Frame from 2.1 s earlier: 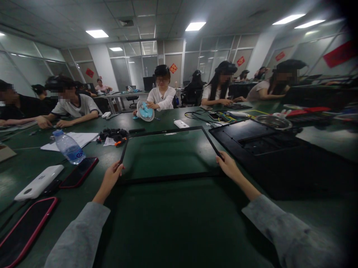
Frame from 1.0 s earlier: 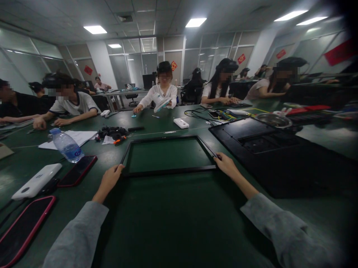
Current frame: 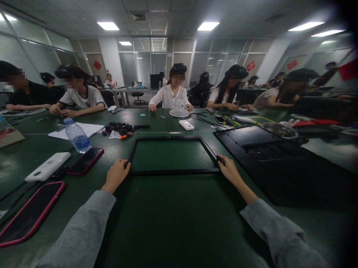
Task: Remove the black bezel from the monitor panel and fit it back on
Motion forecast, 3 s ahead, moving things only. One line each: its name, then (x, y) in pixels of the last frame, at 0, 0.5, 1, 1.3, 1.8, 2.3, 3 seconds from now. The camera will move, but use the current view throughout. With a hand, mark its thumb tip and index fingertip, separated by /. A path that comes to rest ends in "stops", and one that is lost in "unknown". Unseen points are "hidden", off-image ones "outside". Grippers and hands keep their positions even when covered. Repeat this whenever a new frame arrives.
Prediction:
black monitor bezel frame: (171, 155) (171, 155) (171, 155) (174, 147) (178, 143) (174, 141) (171, 157)
left hand: (130, 164)/(128, 162) (130, 163)/(128, 160) (130, 164)/(129, 161) (128, 159)/(128, 153) (129, 156)/(124, 147) (128, 157)/(127, 153) (130, 163)/(128, 160)
right hand: (219, 161)/(216, 156) (217, 163)/(215, 157) (217, 163)/(218, 160) (223, 158)/(221, 152) (223, 154)/(225, 151) (223, 156)/(226, 149) (218, 162)/(218, 160)

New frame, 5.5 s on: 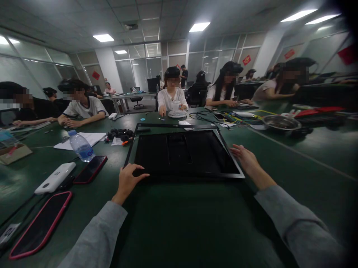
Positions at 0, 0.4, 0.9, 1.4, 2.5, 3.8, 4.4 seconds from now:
black monitor bezel frame: (179, 149) (179, 153) (179, 154) (182, 155) (179, 155) (173, 156) (173, 156)
black monitor panel housing: (180, 152) (179, 155) (179, 155) (179, 155) (179, 155) (173, 156) (173, 157)
left hand: (147, 173)/(141, 169) (151, 178)/(147, 173) (135, 166)/(133, 163) (137, 169)/(137, 165) (135, 168)/(134, 164) (130, 165)/(127, 164) (140, 166)/(132, 153)
right hand: (242, 146)/(231, 147) (227, 162)/(227, 156) (227, 158)/(225, 152) (234, 159)/(233, 152) (230, 160)/(230, 154) (223, 161)/(222, 154) (219, 159)/(227, 145)

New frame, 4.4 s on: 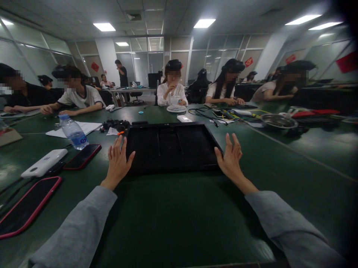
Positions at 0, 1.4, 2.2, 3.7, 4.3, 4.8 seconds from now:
left hand: (134, 153)/(127, 139) (136, 157)/(137, 151) (167, 159)/(169, 152) (167, 159)/(168, 152) (167, 159)/(168, 152) (149, 154)/(150, 144)
right hand: (216, 149)/(224, 135) (210, 154)/(216, 143) (169, 157)/(167, 152) (168, 157)/(167, 152) (169, 157)/(166, 152) (188, 151)/(186, 143)

